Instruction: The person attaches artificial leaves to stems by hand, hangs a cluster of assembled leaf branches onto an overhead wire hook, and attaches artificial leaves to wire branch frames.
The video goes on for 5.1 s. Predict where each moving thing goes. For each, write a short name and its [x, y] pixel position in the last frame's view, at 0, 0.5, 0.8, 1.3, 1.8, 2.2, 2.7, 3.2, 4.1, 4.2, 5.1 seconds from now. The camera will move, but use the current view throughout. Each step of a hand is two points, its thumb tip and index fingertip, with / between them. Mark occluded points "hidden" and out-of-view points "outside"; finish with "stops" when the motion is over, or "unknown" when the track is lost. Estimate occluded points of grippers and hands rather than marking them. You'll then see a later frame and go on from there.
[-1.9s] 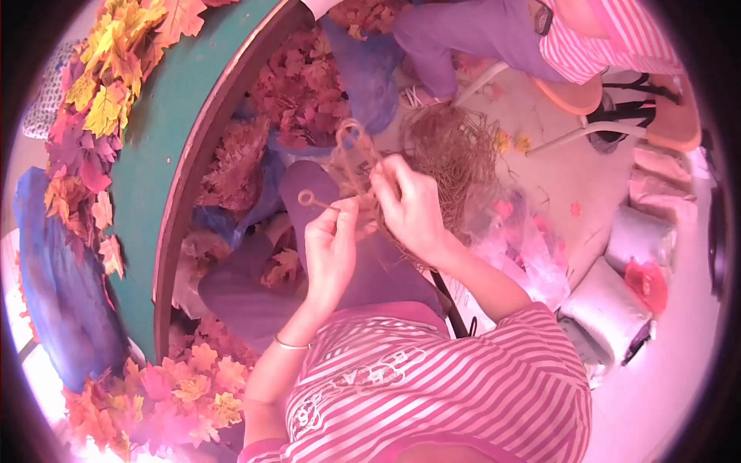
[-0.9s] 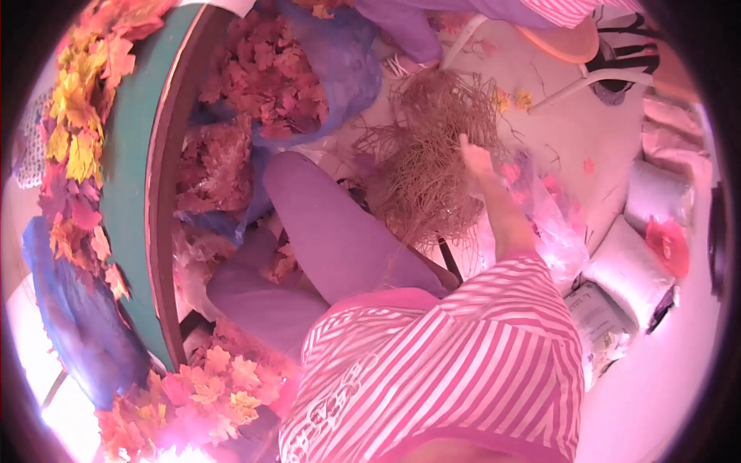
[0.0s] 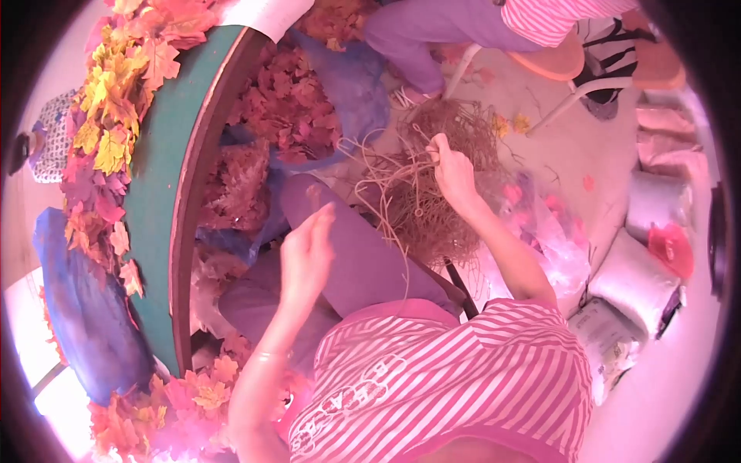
brown branch stem with loop end: [318, 220] [375, 223] [350, 275] [332, 310] [341, 305] [276, 315] [198, 323] [173, 365] [175, 410] [196, 386] [148, 363]
tangled bunch of brown stems: [394, 185] [387, 187] [419, 204] [393, 208] [376, 198] hidden hidden hidden hidden hidden hidden
red-orange maple leaf sprig: hidden hidden hidden hidden hidden hidden hidden hidden [108, 69] [142, 33] [138, 367]
left hand: [326, 215]/[329, 208] [349, 202]/[377, 211] [347, 267]/[345, 297] [322, 298]/[330, 326] [348, 296]/[355, 326] [238, 373]/[237, 380] [184, 325]/[210, 340] [152, 371]/[171, 352] [198, 422]/[169, 401] [215, 396]/[189, 370] [152, 371]/[154, 361]
right hand: [436, 153]/[436, 146] [428, 167]/[422, 158] [427, 158]/[428, 166] [405, 174]/[408, 192] [366, 237]/[372, 217] [462, 168]/[467, 167] [433, 189]/[455, 177] [308, 285]/[293, 279] [109, 75]/[115, 68] [134, 22]/[142, 16] [129, 348]/[123, 344]

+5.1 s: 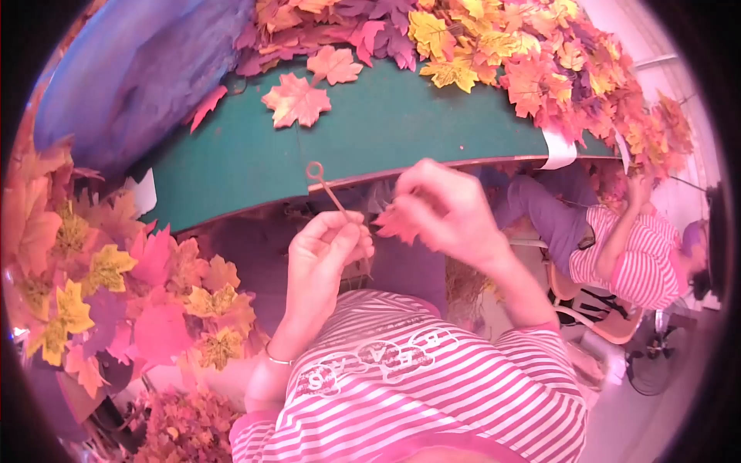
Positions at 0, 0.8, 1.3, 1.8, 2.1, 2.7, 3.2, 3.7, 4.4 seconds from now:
brown branch stem with loop end: [343, 211] [328, 230] [351, 218] [339, 226] [331, 229] [339, 221] [335, 210] [352, 199] [333, 195]
red-orange maple leaf sprig: [397, 222] [362, 266] [389, 223] [362, 245] [355, 252] [373, 234] [371, 222] [384, 193] [363, 194]
yellow maple leaf sprig: [452, 72] [452, 72] [452, 72] [452, 72] [452, 72] [452, 72] [416, 117] [367, 231] [378, 267]
left hand: [352, 225]/[358, 220] [336, 241]/[341, 237] [363, 243]/[363, 241] [338, 248]/[333, 247] [330, 254]/[329, 250] [344, 243]/[343, 246] [341, 235]/[342, 232] [357, 224]/[354, 221] [340, 216]/[349, 208]
right hand: [404, 199]/[407, 191] [358, 253]/[356, 242] [423, 153]/[427, 139] [470, 28]/[471, 22] [481, 62]/[474, 44] [463, 57]/[468, 43] [434, 88]/[439, 90] [365, 282]/[363, 273] [370, 231]/[371, 219]

